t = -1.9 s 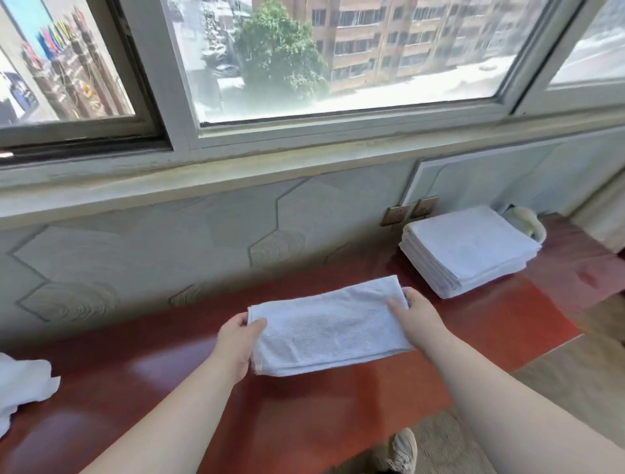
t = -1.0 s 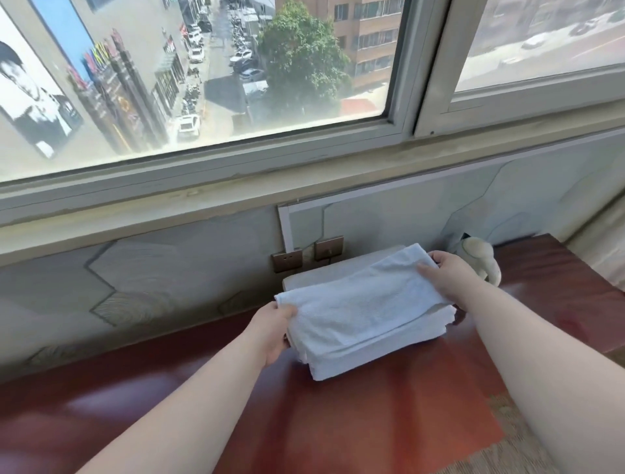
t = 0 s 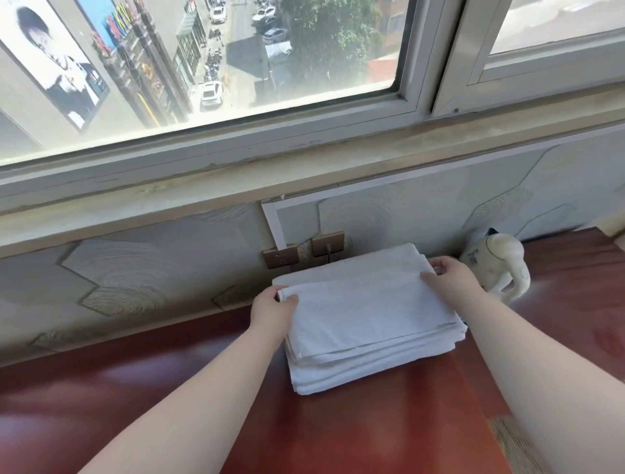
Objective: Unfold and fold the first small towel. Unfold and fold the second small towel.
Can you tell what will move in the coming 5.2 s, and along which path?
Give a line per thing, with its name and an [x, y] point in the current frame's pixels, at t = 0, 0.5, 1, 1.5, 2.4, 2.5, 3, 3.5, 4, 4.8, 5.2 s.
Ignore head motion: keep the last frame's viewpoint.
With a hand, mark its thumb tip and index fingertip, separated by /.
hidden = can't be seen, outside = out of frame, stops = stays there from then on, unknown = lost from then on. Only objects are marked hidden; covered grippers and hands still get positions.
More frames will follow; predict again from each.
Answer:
left hand: [293, 297]/[291, 292] [304, 342]/[294, 339] [303, 333]/[266, 303] [333, 340]/[305, 293] [172, 385]/[156, 357] [126, 407]/[113, 382] outside outside outside outside outside
right hand: [422, 274]/[426, 269] [439, 304]/[456, 317] [426, 301]/[452, 291] [387, 308]/[401, 275] [243, 361]/[247, 326] [211, 373]/[215, 340] outside outside outside outside outside

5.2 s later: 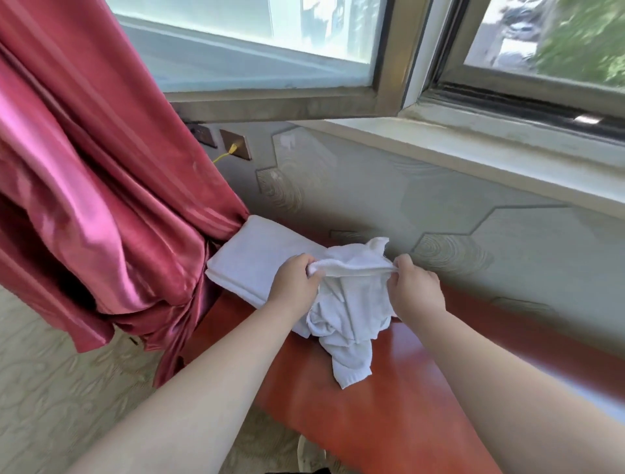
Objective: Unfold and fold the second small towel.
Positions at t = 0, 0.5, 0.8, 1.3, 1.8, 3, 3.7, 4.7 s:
small white towel: [353, 279] [457, 301] [536, 334] outside outside outside outside outside
left hand: [321, 271]/[317, 275] [413, 252]/[420, 251] [477, 279]/[491, 282] [538, 343]/[558, 341] [562, 293]/[576, 298] outside outside outside
right hand: [399, 277]/[400, 275] [584, 284]/[581, 284] outside outside outside outside outside outside

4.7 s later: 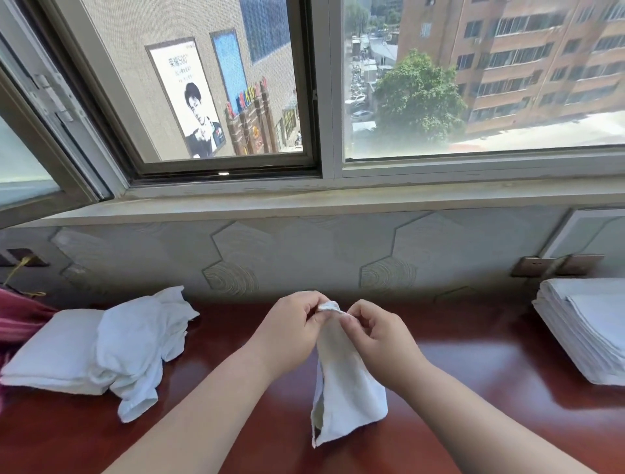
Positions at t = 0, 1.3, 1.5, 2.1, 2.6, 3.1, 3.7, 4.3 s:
small white towel: [344, 381] [349, 351] [350, 351] [351, 302] [340, 275] [343, 341] [343, 367] [343, 373]
left hand: [329, 311]/[335, 316] [274, 301]/[280, 304] [274, 300]/[277, 304] [273, 244]/[276, 248] [266, 270]/[271, 268] [262, 382]/[271, 371] [261, 426]/[268, 411] [267, 443]/[262, 436]
right hand: [342, 319]/[355, 336] [442, 330]/[446, 339] [446, 344]/[445, 352] [434, 250]/[421, 248] [418, 262]/[417, 258] [420, 380]/[415, 373] [446, 470]/[431, 451] [389, 468]/[391, 428]

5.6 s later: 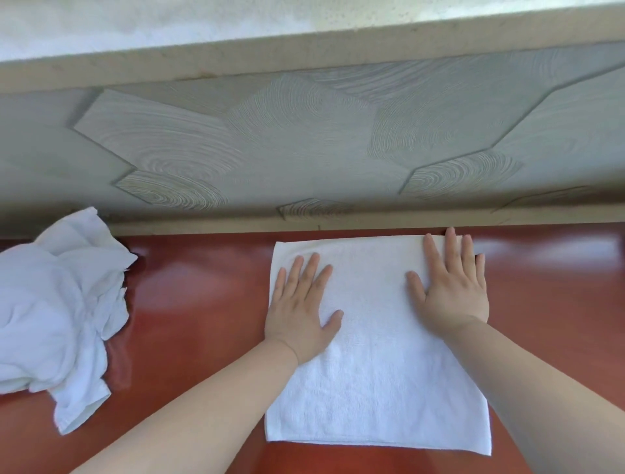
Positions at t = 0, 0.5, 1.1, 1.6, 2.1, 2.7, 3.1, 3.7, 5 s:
small white towel: [376, 344] [376, 344] [373, 336] [378, 384] [380, 392] [377, 401] [374, 394] [375, 406] [373, 416]
left hand: [337, 309]/[325, 265] [296, 258]/[273, 229] [286, 246]/[284, 240] [270, 321]/[279, 324] [266, 440]/[281, 437] [275, 461]/[274, 459] [275, 464]/[279, 462] outside [276, 383]/[273, 387]
right hand: [414, 271]/[434, 237] [422, 267]/[446, 237] [465, 248]/[474, 235] [519, 337]/[518, 336] [492, 443]/[497, 454] [489, 473]/[484, 464] outside outside [464, 414]/[465, 400]

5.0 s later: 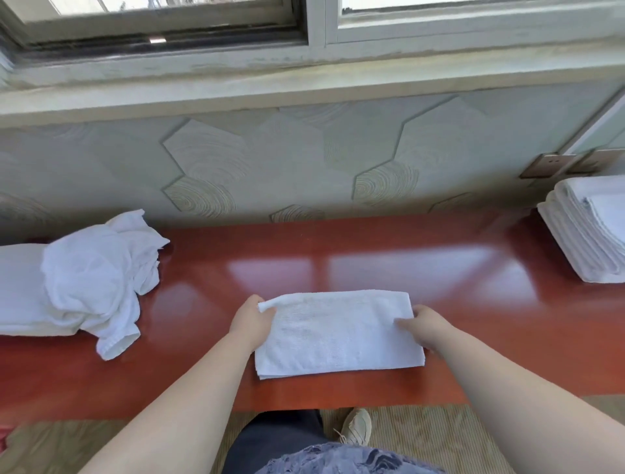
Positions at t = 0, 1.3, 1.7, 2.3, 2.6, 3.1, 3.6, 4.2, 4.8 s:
small white towel: [338, 332] outside outside outside outside outside outside outside outside
left hand: [268, 310]/[266, 315] [515, 215]/[516, 229] outside outside [621, 189]/[620, 197] [598, 188]/[597, 198] [612, 219]/[585, 214] outside/[621, 196] outside/[592, 247]
right hand: [399, 321]/[401, 317] outside outside outside outside outside outside outside outside

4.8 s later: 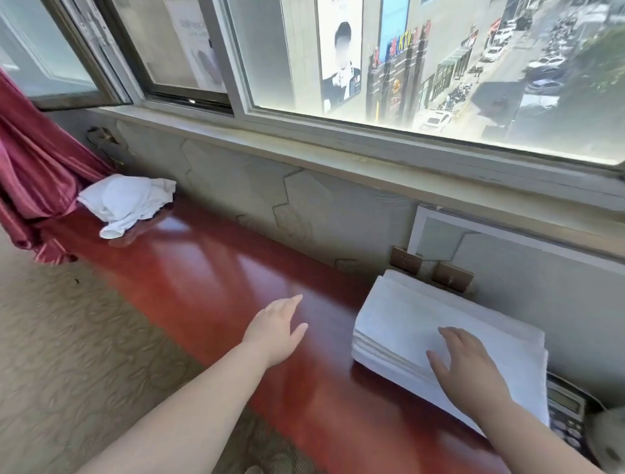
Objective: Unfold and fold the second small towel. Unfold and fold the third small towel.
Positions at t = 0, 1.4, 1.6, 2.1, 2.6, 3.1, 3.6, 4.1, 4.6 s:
small white towel: [135, 200] [135, 200] [135, 200] [135, 200] [131, 203] [129, 203] [128, 204] [150, 227] [170, 246]
left hand: [303, 321]/[297, 293] outside [11, 270]/[11, 260] [45, 226]/[47, 220] [88, 201]/[95, 192] [101, 187]/[94, 189] [102, 171]/[114, 179] [133, 219]/[126, 221] [143, 241]/[145, 244]
right hand: [432, 350]/[443, 327] [114, 271]/[128, 257] [113, 246]/[126, 235] [116, 217]/[127, 211] [119, 201]/[136, 197] [123, 192]/[122, 193] [127, 163]/[118, 169] [136, 221]/[139, 229] [161, 261]/[156, 271]

